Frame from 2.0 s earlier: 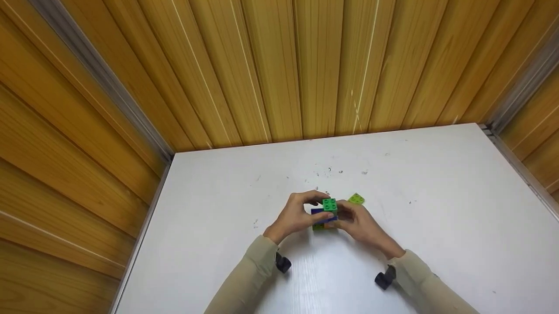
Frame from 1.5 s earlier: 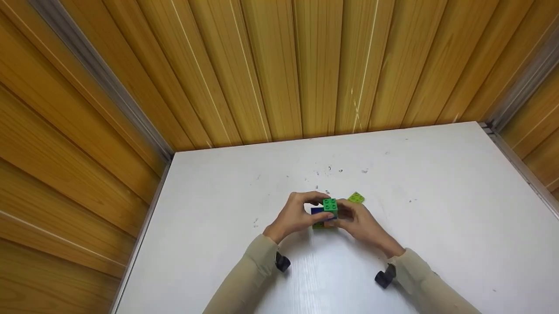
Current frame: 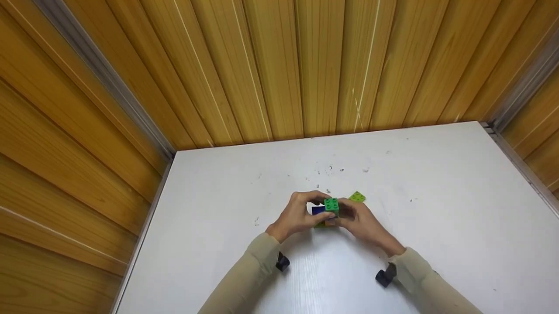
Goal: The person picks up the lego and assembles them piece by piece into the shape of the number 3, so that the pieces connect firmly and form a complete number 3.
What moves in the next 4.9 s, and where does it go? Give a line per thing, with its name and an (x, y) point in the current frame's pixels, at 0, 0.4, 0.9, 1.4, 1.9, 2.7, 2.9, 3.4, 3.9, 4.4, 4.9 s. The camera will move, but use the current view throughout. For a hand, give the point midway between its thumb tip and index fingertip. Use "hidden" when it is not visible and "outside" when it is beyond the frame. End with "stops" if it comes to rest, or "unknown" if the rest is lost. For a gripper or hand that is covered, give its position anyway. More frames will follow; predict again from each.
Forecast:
left hand: (339, 210) (339, 210) (339, 210) (339, 211) (339, 212) (331, 213) (328, 215) stops
right hand: (331, 216) (331, 217) (331, 217) (331, 216) (330, 216) (331, 216) (332, 216) (332, 217) (337, 217) (346, 212) (354, 204)

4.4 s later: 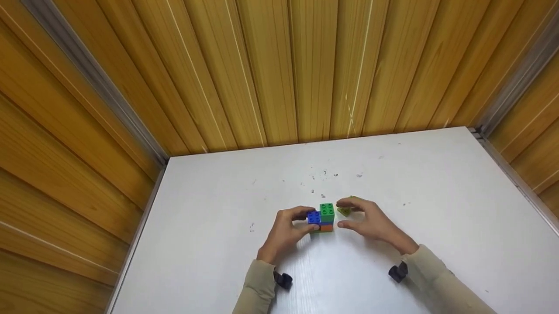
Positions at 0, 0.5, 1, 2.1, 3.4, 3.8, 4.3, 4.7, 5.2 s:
lime green flat lego plate: (346, 209) (346, 209) (348, 206) (348, 205) (341, 193) (343, 194) (339, 195) (334, 198) (328, 202)
right hand: (341, 217) (348, 209) (354, 205) (354, 208) (348, 196) (352, 195) (347, 198) (342, 201) (336, 205)

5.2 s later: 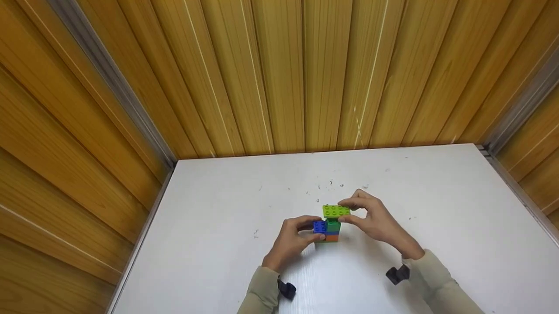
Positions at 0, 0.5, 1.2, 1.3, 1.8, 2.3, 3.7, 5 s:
lime green flat lego plate: (336, 211) (333, 212) (327, 214) stops
right hand: (342, 216) (338, 217) (333, 218) stops

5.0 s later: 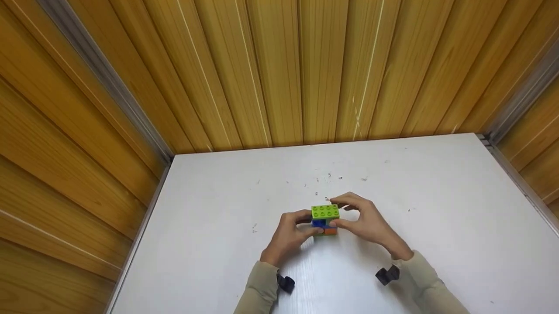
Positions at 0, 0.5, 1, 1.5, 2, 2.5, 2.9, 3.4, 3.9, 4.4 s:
green square lego brick: (329, 222) (329, 222) (329, 222) (330, 215) (332, 209) (331, 201) (331, 197) stops
lime green flat lego plate: (325, 212) (325, 212) (325, 212) (323, 206) (325, 197) (323, 190) stops
blue, orange and lime lego stack: (325, 228) (325, 228) (325, 228) (324, 225) (326, 223) (327, 221) (327, 217) stops
left hand: (327, 225) (327, 224) (326, 224) (325, 220) (324, 217) (323, 213) (322, 209) stops
right hand: (333, 215) (335, 221) (337, 223) (336, 220) (337, 216) (339, 212) (340, 209) stops

